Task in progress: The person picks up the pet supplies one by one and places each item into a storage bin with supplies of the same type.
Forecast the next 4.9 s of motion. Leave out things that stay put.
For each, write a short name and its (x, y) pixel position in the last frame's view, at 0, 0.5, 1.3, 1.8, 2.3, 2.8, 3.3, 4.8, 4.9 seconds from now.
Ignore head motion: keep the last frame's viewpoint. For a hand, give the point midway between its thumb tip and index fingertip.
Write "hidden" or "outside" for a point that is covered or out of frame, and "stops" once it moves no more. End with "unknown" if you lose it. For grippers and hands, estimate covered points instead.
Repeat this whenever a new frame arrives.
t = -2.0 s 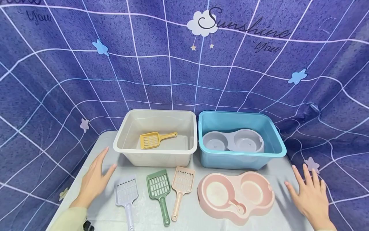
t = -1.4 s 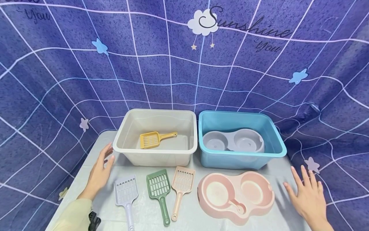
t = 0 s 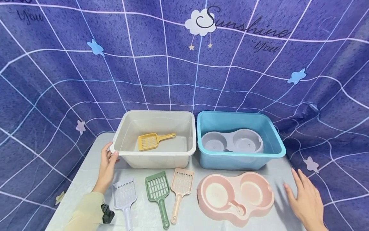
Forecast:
right hand: (286, 176) (283, 178) (265, 181) (250, 185) (237, 187) (222, 188) (210, 190) (183, 198) (182, 199)

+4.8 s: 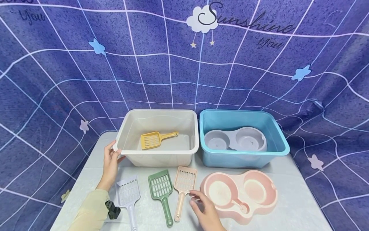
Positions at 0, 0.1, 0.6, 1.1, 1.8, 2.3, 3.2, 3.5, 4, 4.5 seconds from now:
right hand: (186, 196) (185, 197) (182, 200) (180, 204) (179, 202) (177, 203) (179, 206) stops

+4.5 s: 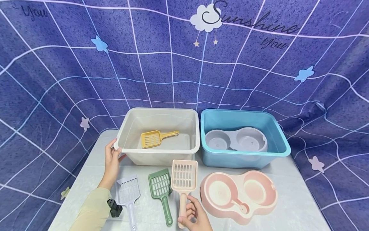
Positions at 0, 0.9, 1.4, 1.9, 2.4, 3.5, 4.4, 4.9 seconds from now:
pink litter scoop: (184, 185) (181, 174) (182, 164) (181, 150) (181, 136) (176, 123) (178, 123) (174, 133)
right hand: (179, 205) (176, 195) (176, 184) (175, 170) (175, 155) (173, 138) (176, 136) (176, 138)

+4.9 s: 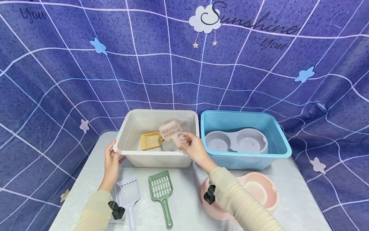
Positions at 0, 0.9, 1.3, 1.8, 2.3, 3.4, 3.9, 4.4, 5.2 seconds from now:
pink litter scoop: (174, 134) (169, 146) stops
right hand: (176, 139) (177, 139) (173, 147) (170, 158) (170, 168) (171, 186) (169, 197) (166, 205) (163, 207)

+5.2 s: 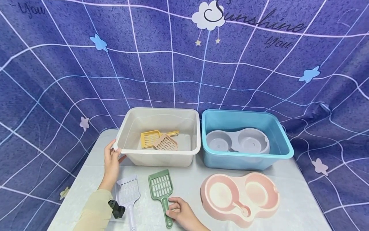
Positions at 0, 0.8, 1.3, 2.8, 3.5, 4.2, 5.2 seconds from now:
green litter scoop: (163, 193) (163, 193) (162, 193) (164, 192) (166, 192) (166, 190) (170, 181)
right hand: (163, 206) (162, 208) (162, 208) (164, 208) (167, 208) (168, 207) (171, 199)

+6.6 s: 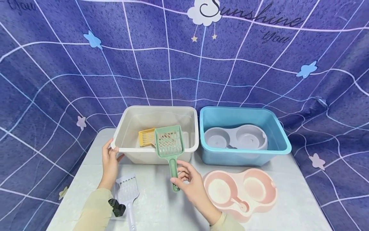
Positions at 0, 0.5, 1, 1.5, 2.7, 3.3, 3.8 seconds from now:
green litter scoop: (171, 153) (171, 148) (172, 140) (171, 131) (174, 121) (171, 123) (166, 143)
right hand: (169, 170) (170, 164) (171, 154) (170, 146) (172, 132) stops

